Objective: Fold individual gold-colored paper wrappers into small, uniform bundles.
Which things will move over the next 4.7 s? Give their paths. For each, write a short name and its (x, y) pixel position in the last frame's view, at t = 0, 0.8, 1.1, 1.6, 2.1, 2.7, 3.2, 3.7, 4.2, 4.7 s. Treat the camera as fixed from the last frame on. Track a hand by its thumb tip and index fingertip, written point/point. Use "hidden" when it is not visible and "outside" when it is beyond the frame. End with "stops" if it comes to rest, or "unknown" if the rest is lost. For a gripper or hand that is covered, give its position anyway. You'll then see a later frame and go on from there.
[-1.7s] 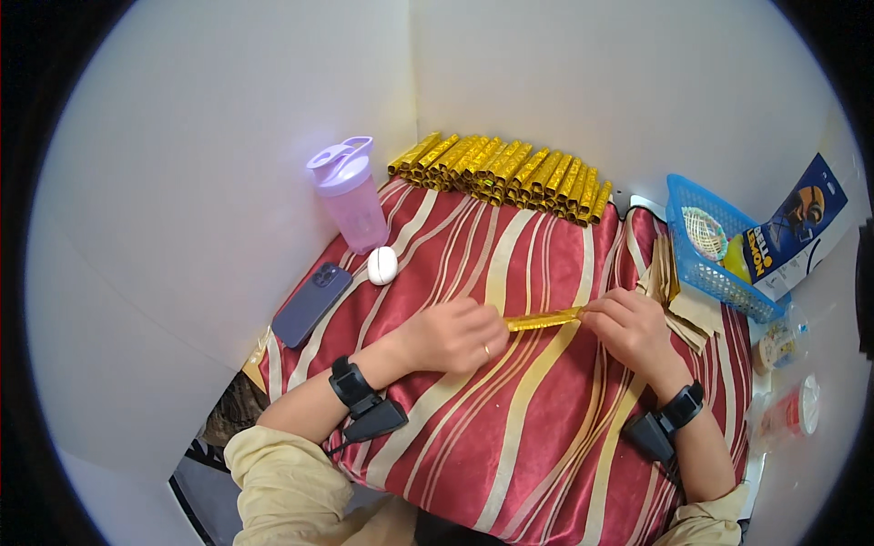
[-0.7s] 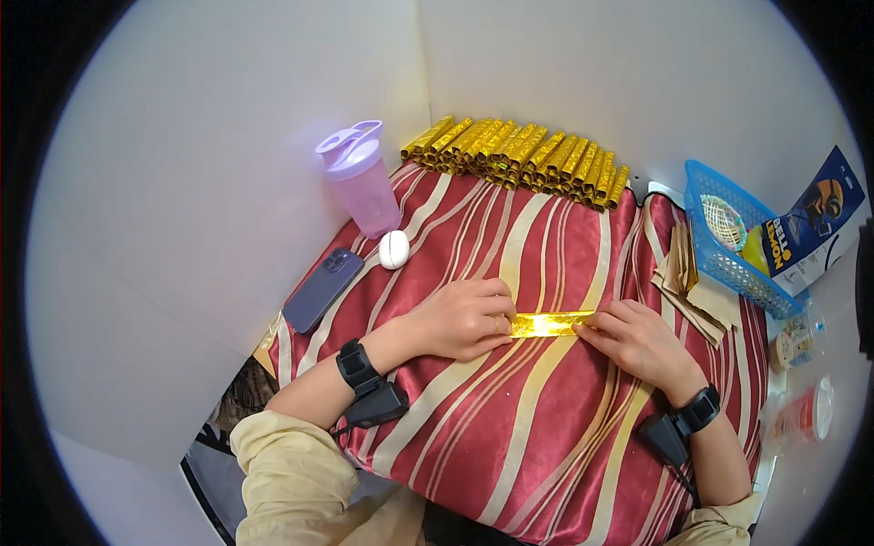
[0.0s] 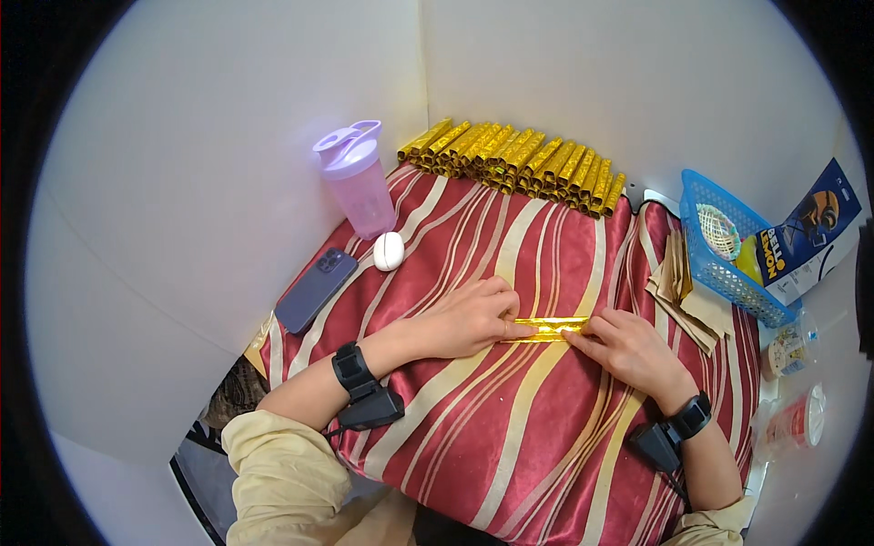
left hand: (507, 337)/(535, 334) (489, 343)/(534, 341) (480, 348)/(526, 344) (470, 340)/(513, 335) (503, 330)/(514, 280) (507, 310)/(505, 270) (520, 332)/(534, 281) (497, 347)/(535, 334) (502, 349)/(520, 328) (505, 305)/(515, 296)
right hand: (594, 354)/(573, 334) (590, 354)/(576, 332) (560, 378)/(559, 324) (544, 409)/(538, 336) (546, 412)/(536, 339) unknown

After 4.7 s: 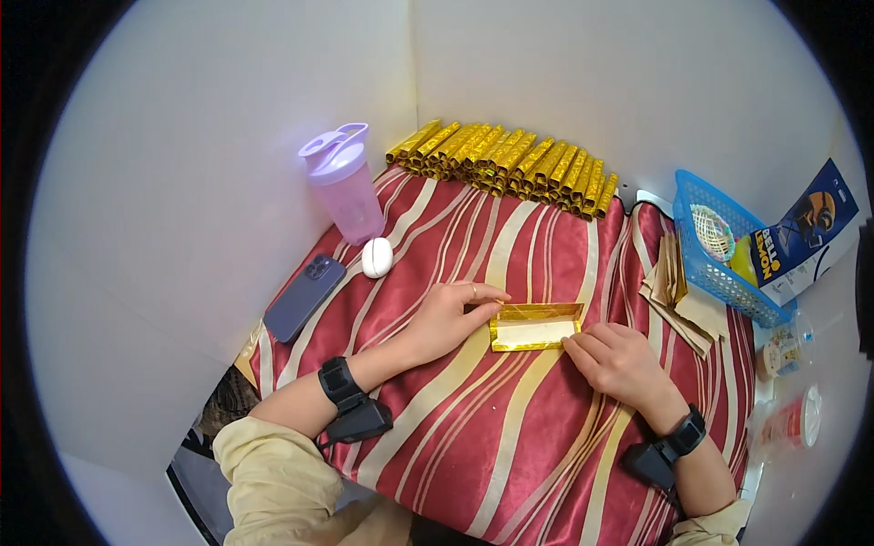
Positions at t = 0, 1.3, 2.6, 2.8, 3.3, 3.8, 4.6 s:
gold foil paper wrapper: (535, 328) (542, 332) (542, 346) stops
left hand: (496, 310)/(506, 301) (504, 345)/(497, 339) (511, 368)/(511, 360) (507, 364)/(503, 354) (506, 358)/(504, 349) (506, 354)/(501, 344) (511, 368)/(543, 360)
right hand: (585, 359)/(574, 343) (576, 350)/(584, 340) (564, 369)/(568, 357) (563, 364)/(572, 351) (567, 357)/(578, 346) (572, 355)/(579, 345) (596, 380)/(589, 359)

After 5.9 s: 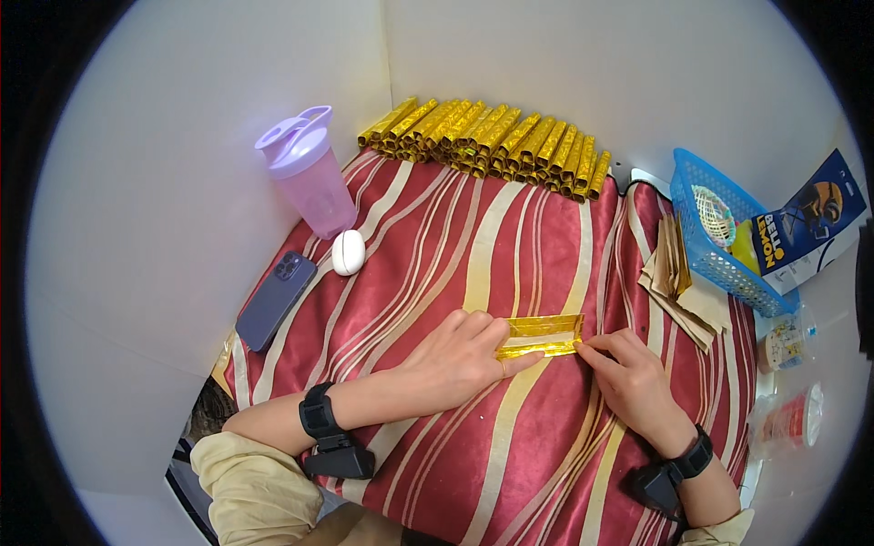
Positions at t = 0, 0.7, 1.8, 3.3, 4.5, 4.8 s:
gold foil paper wrapper: (537, 337) (531, 336) (528, 337) (512, 351) (525, 360) (527, 364)
left hand: (496, 368)/(542, 353) (485, 373)/(516, 356) (450, 373)/(479, 359) (511, 300)/(522, 297) (487, 364)/(496, 358) (487, 383)/(482, 371)
right hand: (601, 371)/(584, 347) (570, 386)/(565, 354) (558, 419)/(583, 349) (623, 337)/(608, 326) (568, 375)/(569, 359) (572, 376)/(575, 356)

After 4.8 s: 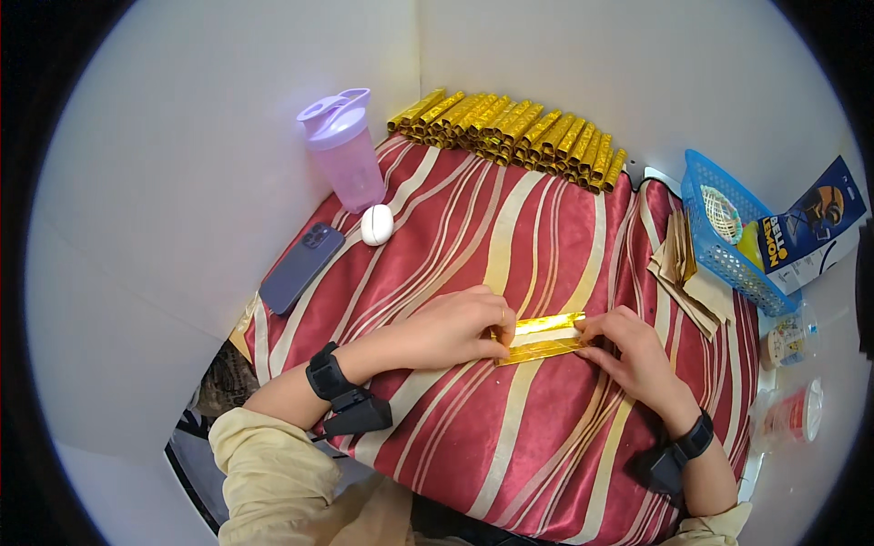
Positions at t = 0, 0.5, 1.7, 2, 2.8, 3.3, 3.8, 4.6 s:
left hand: (502, 355)/(498, 344) (506, 350)/(497, 342) (513, 351)/(514, 333) (514, 344)/(515, 331) (509, 348)/(531, 331) (504, 354)/(528, 340) (509, 356)/(526, 341) (512, 356)/(515, 339)
right hand: (583, 354)/(587, 334) (581, 339)/(588, 328) (553, 346)/(563, 330) (551, 341)/(562, 328) (550, 343)/(562, 328) (566, 337)/(574, 325) (576, 333)/(585, 320) (569, 365)/(563, 319)

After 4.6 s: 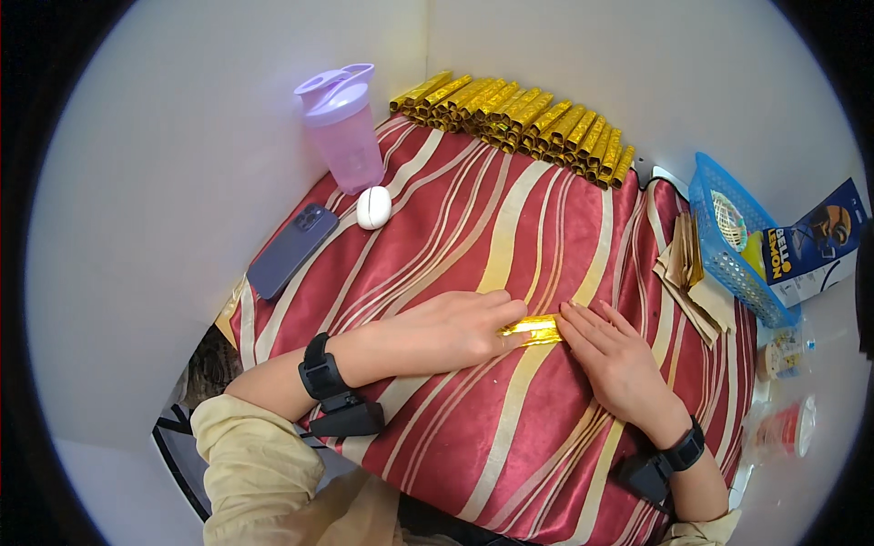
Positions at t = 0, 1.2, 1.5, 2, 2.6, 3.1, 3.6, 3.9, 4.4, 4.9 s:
left hand: (512, 353)/(515, 335) (468, 373)/(485, 340) (475, 369)/(484, 340) (502, 349)/(495, 340) (499, 323)/(492, 309) (499, 326)/(495, 313) (512, 351)/(510, 340) (514, 338)/(537, 325) (503, 340)/(547, 329) (500, 340)/(547, 327)
right hand: (569, 365)/(566, 317) (559, 417)/(580, 320) (561, 417)/(580, 321) (583, 350)/(580, 323) (578, 319)/(582, 308) (579, 331)/(584, 319) (589, 325)/(584, 316) (594, 328)/(583, 316) (593, 339)/(572, 313) (567, 373)/(566, 315)

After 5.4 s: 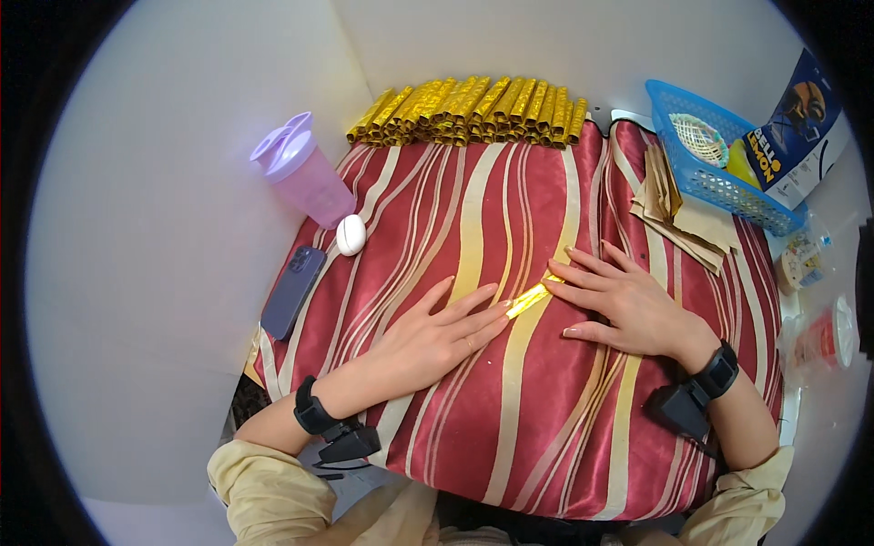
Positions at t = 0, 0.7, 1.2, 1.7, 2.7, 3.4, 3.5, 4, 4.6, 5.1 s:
gold foil paper wrapper: (527, 299) (522, 301) (526, 296) (533, 291) (588, 307) (596, 320) (597, 321) (603, 324) (616, 341) (600, 343)
left hand: (465, 346)/(506, 318) (443, 352)/(490, 324) (438, 347)/(493, 321) (513, 305)/(513, 280) (584, 290)/(581, 274) (576, 276)/(579, 264) (577, 274)/(575, 264) (585, 276)/(588, 266) stops
right hand: (567, 337)/(553, 283) (568, 337)/(551, 278) (569, 327)/(557, 263) (592, 270)/(589, 221) (603, 285)/(606, 250) (603, 294)/(600, 264) (603, 295)/(601, 265) (609, 295)/(605, 261) (617, 298)/(603, 265) (610, 305)/(601, 270)

